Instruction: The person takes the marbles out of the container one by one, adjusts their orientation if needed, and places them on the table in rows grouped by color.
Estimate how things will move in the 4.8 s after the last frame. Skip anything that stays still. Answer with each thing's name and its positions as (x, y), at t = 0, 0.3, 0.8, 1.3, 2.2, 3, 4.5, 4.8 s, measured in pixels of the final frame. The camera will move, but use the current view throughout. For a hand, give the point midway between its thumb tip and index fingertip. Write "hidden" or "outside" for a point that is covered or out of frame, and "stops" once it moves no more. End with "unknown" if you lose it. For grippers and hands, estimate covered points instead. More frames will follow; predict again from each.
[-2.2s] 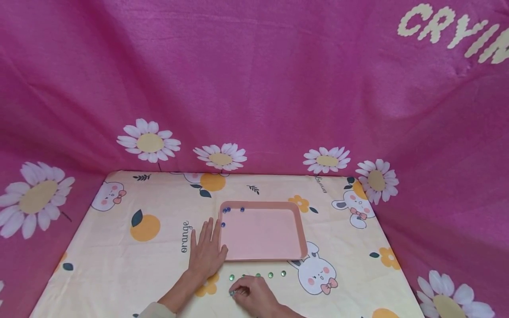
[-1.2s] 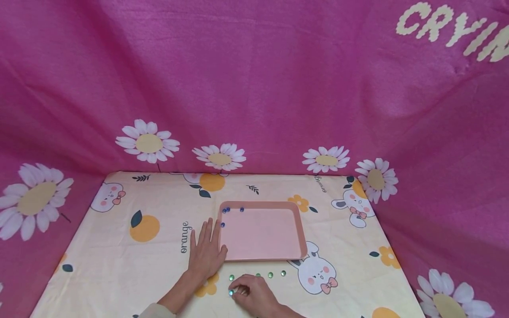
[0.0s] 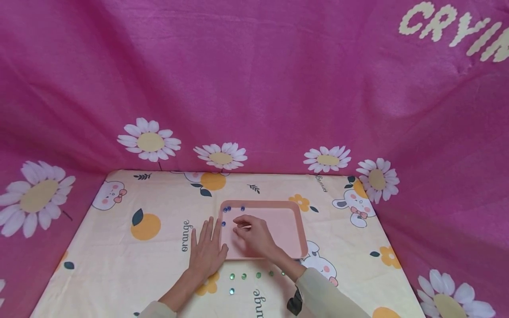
blue glass marble: (224, 223) (224, 223) (224, 223) (224, 223) (230, 229) (240, 253) (242, 290) (242, 289)
right hand: (238, 222) (234, 219) (228, 220) (227, 221) (234, 226) (244, 250) (246, 287) (245, 286)

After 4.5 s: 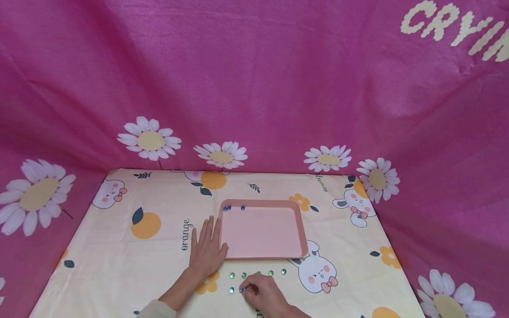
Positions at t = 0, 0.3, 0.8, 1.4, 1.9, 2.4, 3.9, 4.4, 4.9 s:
right hand: (245, 286) (244, 285) (244, 285) (243, 282) (248, 242) (250, 212) (247, 206) stops

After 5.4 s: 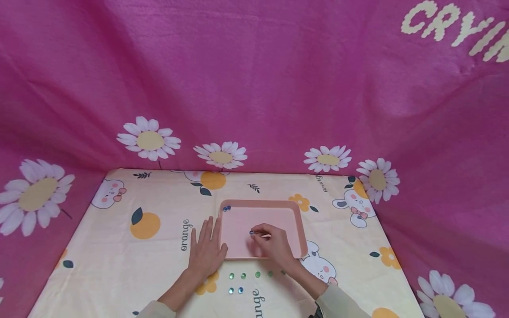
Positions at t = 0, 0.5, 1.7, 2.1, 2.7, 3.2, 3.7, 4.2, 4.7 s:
blue glass marble: (252, 232) (257, 270) (255, 287) stops
right hand: (255, 229) (260, 266) (258, 283) (257, 283) (257, 282) (256, 276) (253, 246) (244, 216) (238, 208)

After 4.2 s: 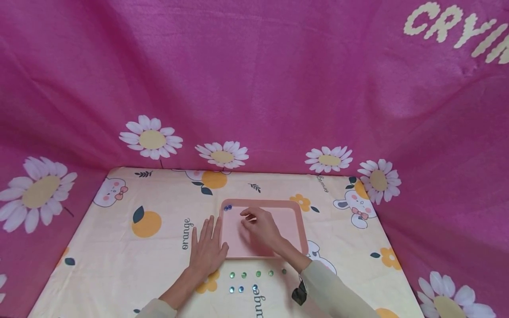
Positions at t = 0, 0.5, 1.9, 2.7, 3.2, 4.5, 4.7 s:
blue glass marble: (226, 208) (226, 208) (226, 209) (236, 208) (255, 220) (268, 283) (269, 284)
right hand: (245, 215) (239, 208) (231, 204) (241, 206) (257, 218) (270, 280) (270, 281)

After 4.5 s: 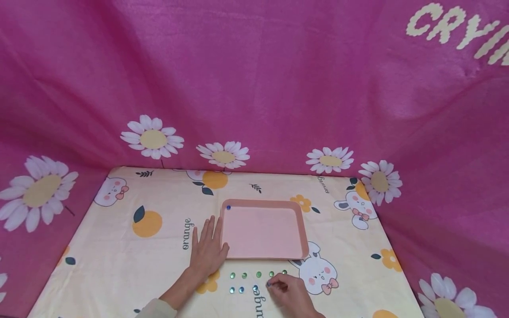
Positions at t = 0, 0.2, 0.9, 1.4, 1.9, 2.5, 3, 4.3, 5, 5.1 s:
right hand: (271, 281) (270, 281) (271, 283) (270, 283) (268, 276) (259, 234) (246, 214) (232, 204) stops

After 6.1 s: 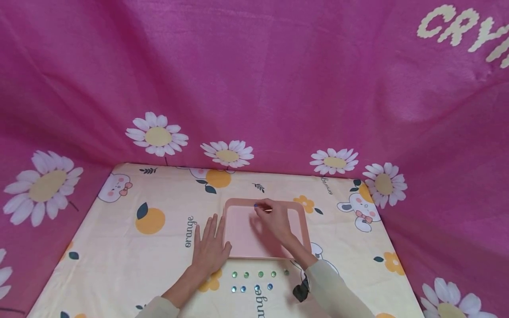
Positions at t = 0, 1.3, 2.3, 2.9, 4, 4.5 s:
blue glass marble: (257, 205) (289, 264) (286, 277) (286, 279) stops
right hand: (258, 204) (291, 262) (287, 275) stops

